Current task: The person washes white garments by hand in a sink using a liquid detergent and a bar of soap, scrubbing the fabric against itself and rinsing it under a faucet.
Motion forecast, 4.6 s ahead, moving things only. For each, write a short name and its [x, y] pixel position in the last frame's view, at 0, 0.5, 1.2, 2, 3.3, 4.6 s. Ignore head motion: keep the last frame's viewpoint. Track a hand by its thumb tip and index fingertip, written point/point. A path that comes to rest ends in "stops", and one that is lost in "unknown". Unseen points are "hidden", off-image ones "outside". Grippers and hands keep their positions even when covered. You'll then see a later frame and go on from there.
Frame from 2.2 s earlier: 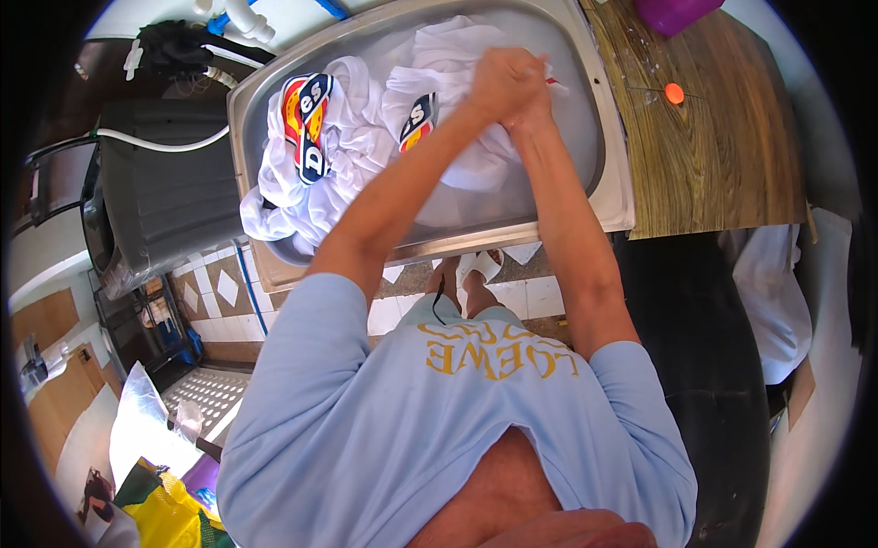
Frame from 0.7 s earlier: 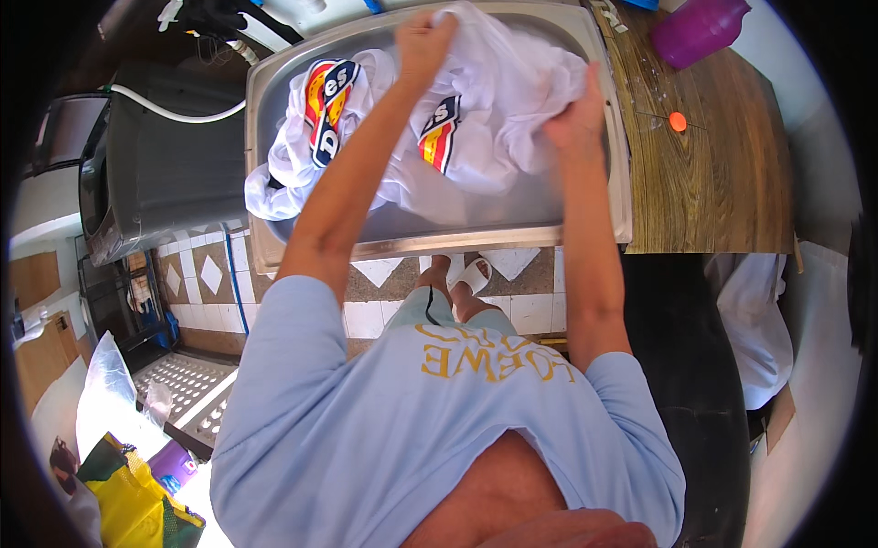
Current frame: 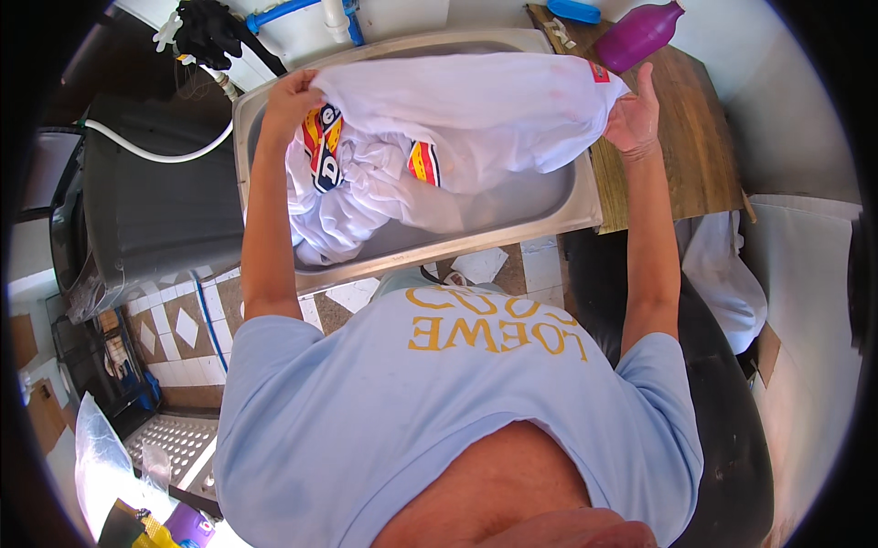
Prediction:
white Dickies logo T-shirt: [466, 123] [473, 114] [446, 121] [490, 121] [452, 122] [465, 151]
left hand: [320, 86]/[322, 69] [433, 42]/[457, 50] [538, 89]/[532, 91] [501, 95]/[508, 88] [474, 143]/[469, 120] [461, 95]/[450, 92]
right hand: [650, 66]/[580, 65] [586, 43]/[552, 47] [521, 73]/[500, 75] [574, 33]/[536, 42] [426, 94]/[435, 86] [490, 85]/[500, 83]

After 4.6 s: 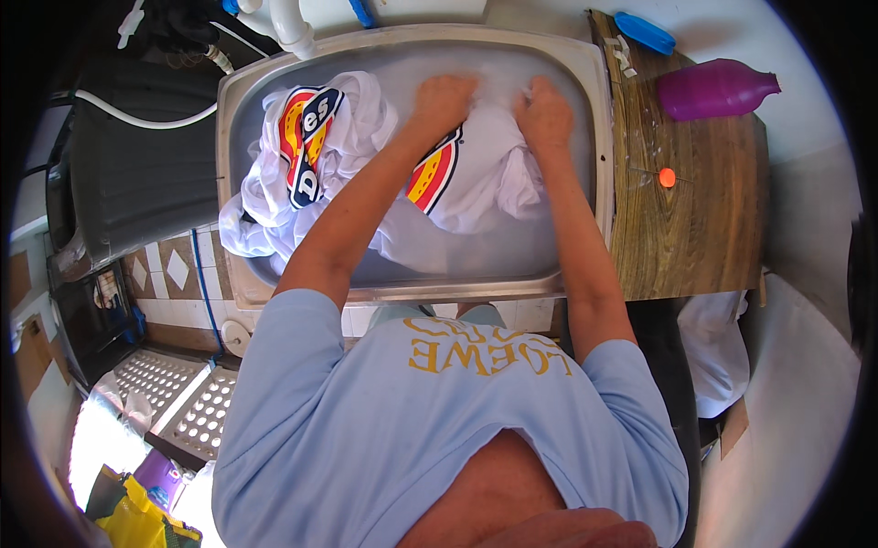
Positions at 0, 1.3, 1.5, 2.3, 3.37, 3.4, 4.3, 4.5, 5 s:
white Dickies logo T-shirt: [473, 164] [467, 143] [467, 143] [463, 157] [472, 153] [472, 149] [513, 149] [515, 155] [546, 153]
left hand: [483, 98]/[471, 91] [555, 125]/[537, 130] [545, 103]/[519, 114] [462, 71]/[456, 80] [550, 91]/[521, 103] [554, 99]/[524, 109] [588, 38]/[567, 53] [640, 40]/[606, 39] [484, 130]/[461, 132]
right hand: [521, 93]/[533, 92] [517, 103]/[499, 92] [525, 90]/[490, 86] [530, 78]/[550, 60] [526, 81]/[508, 66] [526, 79]/[507, 65] [640, 109]/[609, 90] [603, 73]/[576, 60] [714, 41]/[638, 21]

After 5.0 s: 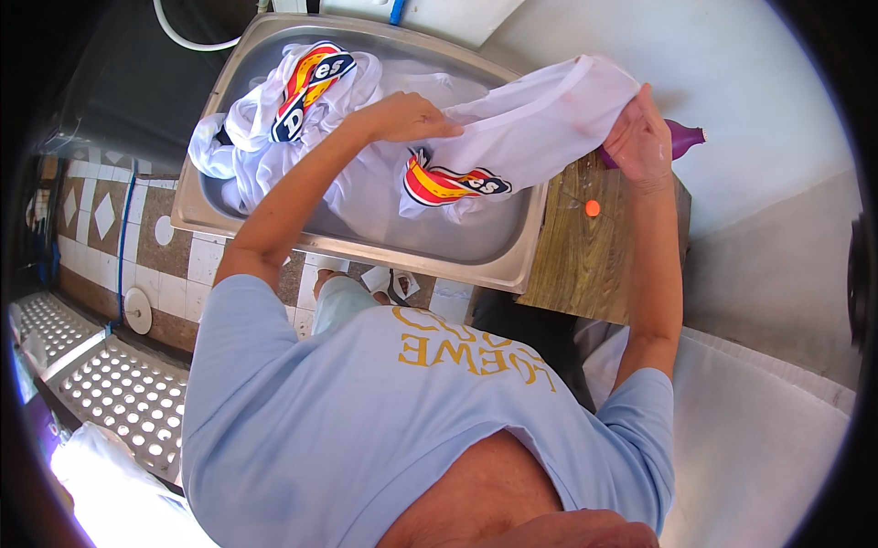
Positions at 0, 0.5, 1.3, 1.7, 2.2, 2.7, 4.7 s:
white Dickies logo T-shirt: [501, 151] [515, 145] [514, 150] [488, 152] [482, 148] [510, 149] [558, 197]
left hand: [454, 127]/[431, 130] [466, 130]/[468, 116] [410, 63]/[375, 51] [392, 37]/[392, 42] [415, 11]/[427, 32] [447, 11]/[460, 24] [743, 217]/[707, 160]
right hand: [649, 83]/[597, 68] [718, 93]/[634, 63] [775, 181]/[689, 98] [719, 159]/[642, 115] [745, 150]/[678, 115] [749, 154]/[692, 130] [777, 118]/[735, 84]

